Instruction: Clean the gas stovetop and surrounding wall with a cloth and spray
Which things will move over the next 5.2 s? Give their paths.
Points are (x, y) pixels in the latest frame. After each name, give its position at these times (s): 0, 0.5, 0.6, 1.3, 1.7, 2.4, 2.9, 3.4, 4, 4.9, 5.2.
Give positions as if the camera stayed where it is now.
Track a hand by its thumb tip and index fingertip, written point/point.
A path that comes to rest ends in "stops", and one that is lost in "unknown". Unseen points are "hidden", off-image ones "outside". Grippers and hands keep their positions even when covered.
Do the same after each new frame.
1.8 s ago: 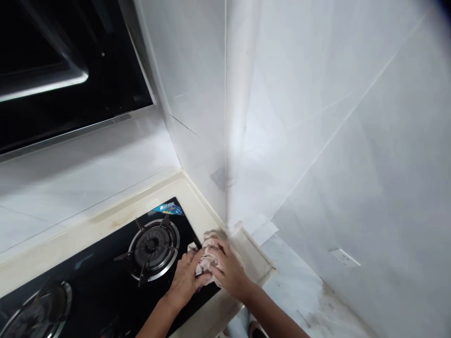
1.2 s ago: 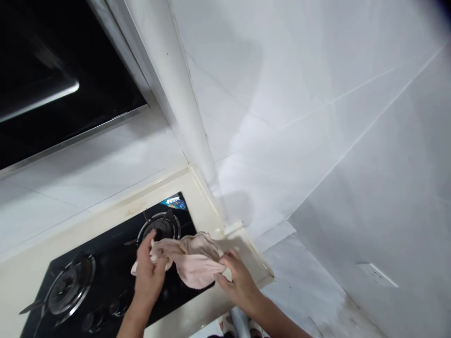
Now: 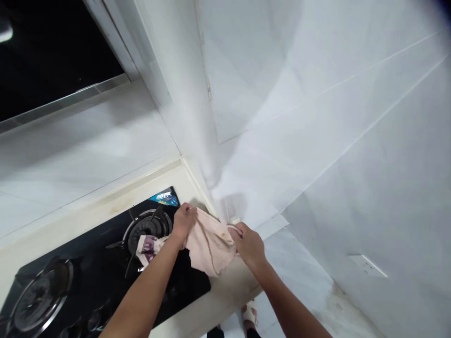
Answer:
pink cloth with purple print: (204, 244) (208, 246) (206, 242) (209, 239) (226, 252) (205, 237) (186, 239) (184, 239) (185, 237) (185, 237) (189, 235)
left hand: (196, 208)/(196, 213) (206, 209)/(210, 208) (202, 202)/(206, 201) (205, 200)/(207, 200) (222, 238)/(223, 245) (195, 205)/(196, 208) (215, 225)/(217, 221) unknown
right hand: (235, 227)/(237, 234) (247, 246)/(250, 257) (238, 238)/(241, 249) (238, 236)/(246, 249) (279, 244)/(287, 258) (236, 236)/(241, 249) (240, 254)/(227, 239) (233, 249)/(223, 233) (228, 244)/(216, 221) (224, 240)/(217, 219) (237, 251)/(228, 229)

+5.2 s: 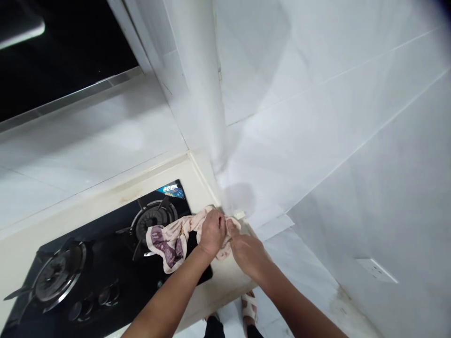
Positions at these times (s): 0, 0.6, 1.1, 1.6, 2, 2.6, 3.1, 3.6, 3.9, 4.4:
pink cloth with purple print: (193, 225) (199, 225) (191, 226) (185, 227) (183, 231) (188, 228) stops
left hand: (223, 219)/(224, 223) (225, 224)/(227, 229) (219, 231)/(223, 225) (205, 222)/(203, 221) (207, 210)/(206, 210) (212, 233)/(211, 234) (213, 229)/(214, 224) (210, 231)/(213, 228) (211, 238)/(214, 235) (224, 224)/(223, 224)
right hand: (239, 243)/(230, 222) (250, 234)/(243, 217) (237, 235)/(234, 220) (237, 246)/(227, 224) (229, 233)/(221, 212) (237, 241)/(229, 223) (234, 238)/(224, 220) (241, 243)/(229, 222) (245, 261)/(230, 243) (236, 247)/(233, 235)

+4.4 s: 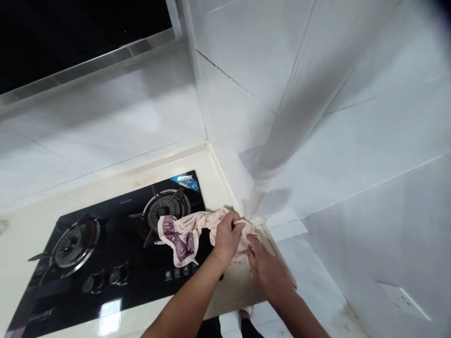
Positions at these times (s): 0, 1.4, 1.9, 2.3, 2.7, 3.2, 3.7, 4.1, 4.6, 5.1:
left hand: (241, 224)/(240, 225) (243, 236)/(249, 237) (242, 242)/(247, 233) (247, 242)/(249, 239) (242, 237)/(249, 235) (244, 240)/(247, 232) (236, 225)/(232, 210) (247, 257)/(249, 241) (234, 225)/(232, 212) (242, 263)/(242, 255)
right hand: (251, 251)/(248, 237) (248, 272)/(244, 260) (250, 272)/(248, 255) (251, 272)/(248, 259) (249, 272)/(244, 255) (249, 270)/(245, 255) (244, 275)/(234, 254) (249, 297)/(238, 290) (243, 269)/(232, 248) (240, 292)/(231, 284)

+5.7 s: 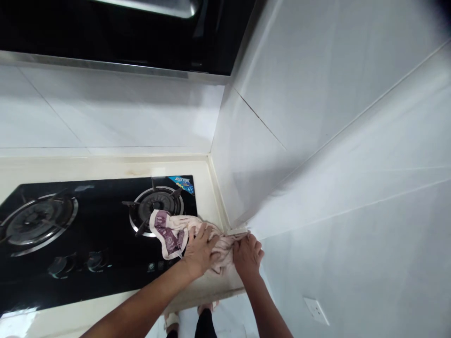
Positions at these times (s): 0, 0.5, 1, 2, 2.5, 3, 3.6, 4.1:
left hand: (221, 255)/(220, 238) (207, 270)/(208, 261) (214, 267)/(212, 259) (214, 266)/(214, 258) (214, 268)/(214, 260) (211, 265)/(213, 251) (206, 264)/(211, 256) (186, 253)/(188, 241)
right hand: (239, 242)/(243, 236) (226, 260)/(221, 249) (223, 261)/(219, 246) (230, 254)/(228, 242) (227, 257)/(224, 243) (222, 242)/(221, 225) (222, 252)/(217, 233) (205, 236)/(209, 225)

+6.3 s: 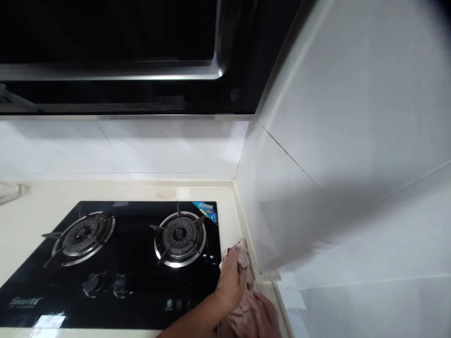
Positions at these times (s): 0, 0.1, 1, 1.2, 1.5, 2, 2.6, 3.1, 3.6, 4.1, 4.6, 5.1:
pink cloth with purple print: (240, 293) (233, 283) (231, 254) (239, 286) (237, 290) (228, 285) (230, 294) (230, 291) (232, 296) (235, 286) (240, 285) (234, 263)
left hand: (242, 272)/(239, 248) (227, 276)/(232, 256) (189, 302)/(203, 286) (187, 299)/(196, 292) (188, 302)/(194, 282) (190, 306)/(203, 285) (195, 299)/(202, 277) (240, 320)/(241, 276) (230, 311)/(236, 292) (233, 309)/(240, 295) (234, 278)/(229, 258) (231, 295)/(235, 285)

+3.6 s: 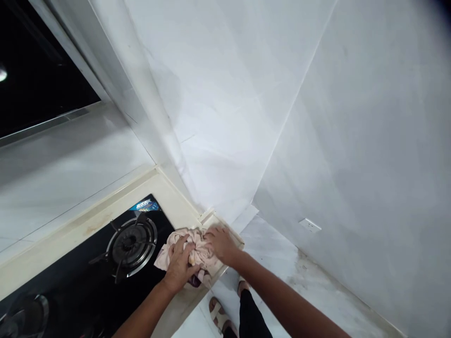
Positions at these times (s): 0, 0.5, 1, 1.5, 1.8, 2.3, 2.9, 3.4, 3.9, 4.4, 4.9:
pink cloth with purple print: (194, 252) (192, 244) (184, 240) (178, 231) (189, 241) (214, 239) (176, 257) (193, 239) (197, 243) (200, 245) (199, 248)
left hand: (197, 262)/(195, 246) (198, 259)/(197, 246) (173, 241)/(164, 231) (186, 252)/(188, 243) (172, 264)/(174, 251) (170, 283)/(176, 273) (177, 275)/(172, 253) (176, 268)/(174, 260) (168, 283)/(165, 272) (187, 280)/(181, 260) (196, 261)/(185, 245)
right hand: (206, 242)/(203, 237) (204, 239)/(201, 230) (202, 240)/(198, 245) (192, 237)/(188, 232) (198, 264)/(196, 244) (223, 258)/(226, 254) (176, 266)/(172, 267) (238, 237)/(235, 231) (228, 274)/(222, 276) (222, 271)/(218, 262) (233, 268)/(225, 270)

